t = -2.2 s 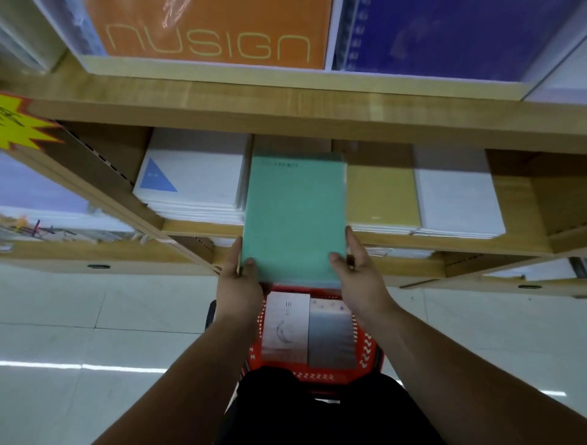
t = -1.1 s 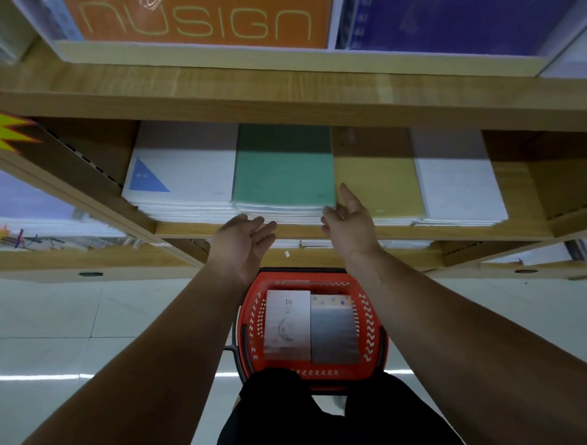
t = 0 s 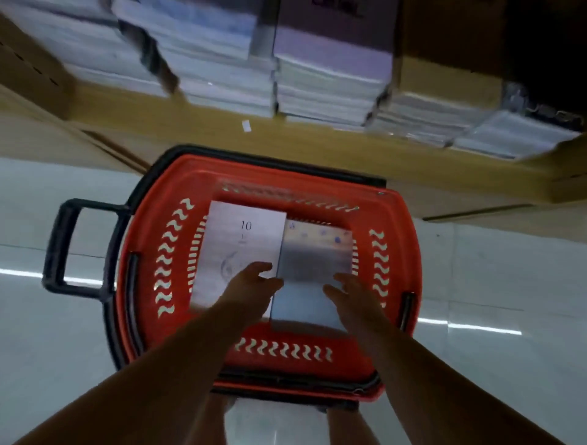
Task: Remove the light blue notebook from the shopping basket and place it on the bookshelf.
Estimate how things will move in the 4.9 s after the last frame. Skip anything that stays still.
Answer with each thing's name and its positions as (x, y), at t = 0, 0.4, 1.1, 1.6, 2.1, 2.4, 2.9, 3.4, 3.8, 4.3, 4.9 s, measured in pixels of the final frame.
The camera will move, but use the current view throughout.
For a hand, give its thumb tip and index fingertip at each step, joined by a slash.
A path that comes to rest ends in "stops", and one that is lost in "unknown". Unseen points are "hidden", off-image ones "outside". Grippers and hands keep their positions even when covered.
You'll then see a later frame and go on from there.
light blue beach-cover notebook stack: (313, 275) (313, 275) (325, 277) (326, 281) (309, 294) (307, 288) (248, 256) (245, 257) (249, 260) (258, 299) hidden
left hand: (280, 277)/(272, 264) (297, 298)/(287, 278) (301, 296)/(297, 279) (290, 290)/(287, 280) (269, 297)/(270, 283) (264, 292)/(265, 275) (219, 262)/(205, 249) (220, 260)/(206, 232) (229, 265)/(217, 219) (221, 320)/(198, 207) unknown
right hand: (326, 284)/(335, 272) (323, 281)/(334, 276) (351, 291)/(366, 272) (356, 284)/(362, 270) (350, 300)/(352, 298) (344, 298)/(345, 298) (276, 273)/(284, 252) (269, 270)/(278, 248) (272, 260)/(283, 250) (291, 282)/(302, 261) unknown

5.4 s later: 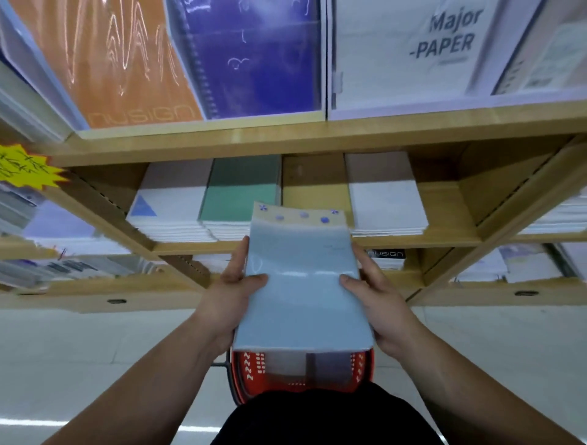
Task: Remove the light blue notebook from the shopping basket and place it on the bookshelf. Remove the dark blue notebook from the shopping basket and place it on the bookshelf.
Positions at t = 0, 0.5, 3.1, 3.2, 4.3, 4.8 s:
light blue beach-cover notebook stack: (302, 279) (327, 228) (314, 187) stops
dark blue notebook stack with gray spine: (330, 367) (330, 367) (330, 367) (330, 367) (330, 348) (326, 346)
left hand: (265, 280)/(259, 235) (301, 233)/(294, 206) (287, 261)/(277, 248) (281, 286)/(276, 272) unknown
right hand: (338, 279)/(342, 243) (358, 231)/(365, 200) (334, 241)/(365, 222) (330, 266)/(350, 248) (330, 347)/(344, 339) (331, 342)/(340, 338)

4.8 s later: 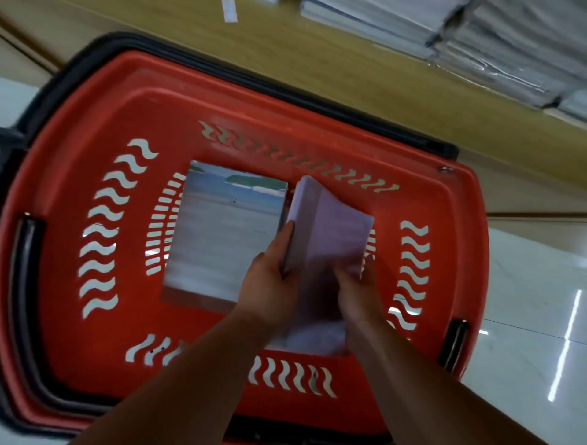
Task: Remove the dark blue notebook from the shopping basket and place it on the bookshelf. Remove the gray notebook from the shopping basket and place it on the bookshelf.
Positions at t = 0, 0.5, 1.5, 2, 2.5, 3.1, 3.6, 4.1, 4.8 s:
dark blue notebook stack with gray spine: (321, 266) (230, 246) (232, 243) (172, 374) hidden hidden hidden hidden hidden
left hand: (294, 266)/(290, 216) (189, 238)/(186, 211) (203, 237)/(185, 183) (111, 336)/(55, 185) unknown
right hand: (334, 263)/(352, 254) (248, 253)/(279, 226) (264, 239)/(293, 216) (280, 307)/(331, 243) unknown

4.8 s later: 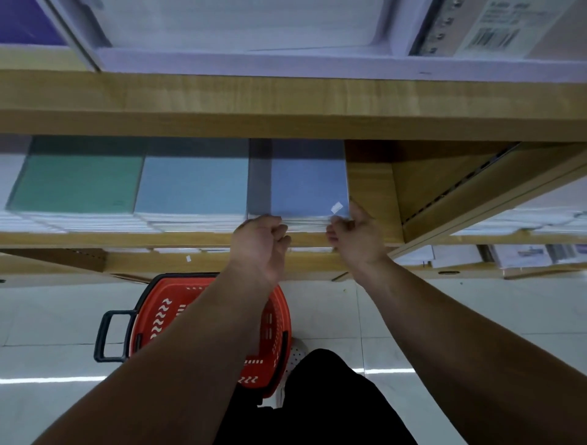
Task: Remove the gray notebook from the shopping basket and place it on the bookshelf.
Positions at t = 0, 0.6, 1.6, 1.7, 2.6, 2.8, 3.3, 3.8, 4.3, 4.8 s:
gray two-tone notebook stack: (238, 329) (238, 329) (238, 329) (238, 329) (222, 330) (223, 329) (222, 327) (210, 335) (130, 381) (26, 353)
left hand: (276, 229)/(277, 222) (220, 298)/(220, 282) (204, 346)/(195, 353) (208, 339)/(197, 349) (221, 333)/(200, 356) (223, 334)/(202, 356) (221, 337)/(201, 351) (200, 351)/(172, 363) (98, 421)/(28, 437) outside
right hand: (332, 219)/(343, 200) (290, 271)/(316, 250) (218, 323)/(215, 314) (225, 324)/(221, 313) (225, 320)/(216, 302) (224, 319)/(217, 301) (222, 317)/(212, 301) (213, 318)/(202, 299) (146, 344)/(139, 299) (70, 303)/(69, 244)

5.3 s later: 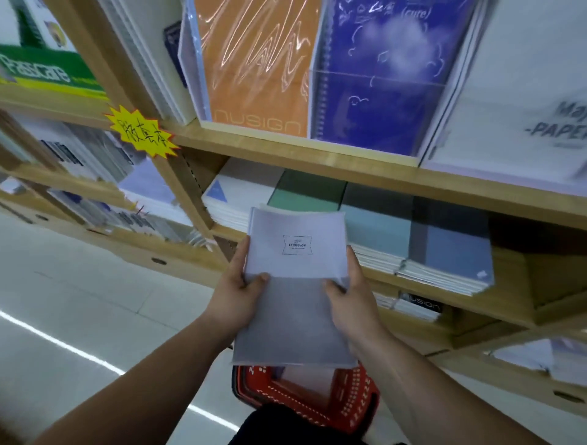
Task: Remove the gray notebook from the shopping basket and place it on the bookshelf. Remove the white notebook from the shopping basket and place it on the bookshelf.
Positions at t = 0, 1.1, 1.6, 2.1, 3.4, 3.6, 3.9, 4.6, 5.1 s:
gray two-tone notebook stack: (295, 284) (237, 212) (233, 206) (238, 187) (242, 177) (242, 177) (242, 177) hidden hidden
left hand: (263, 273)/(254, 234) (207, 206)/(205, 175) (194, 242)/(188, 203) (199, 224)/(199, 209) (222, 243)/(224, 232) (250, 279)/(245, 270) (257, 359)/(248, 348) (297, 370)/(282, 371) (301, 368)/(287, 366)
right hand: (327, 279)/(344, 241) (259, 210)/(277, 197) (246, 224)/(268, 215) (249, 208)/(267, 204) (263, 222)/(277, 206) (292, 266)/(295, 251) (303, 332)/(300, 317) (312, 353)/(306, 345) (311, 358)/(302, 350)

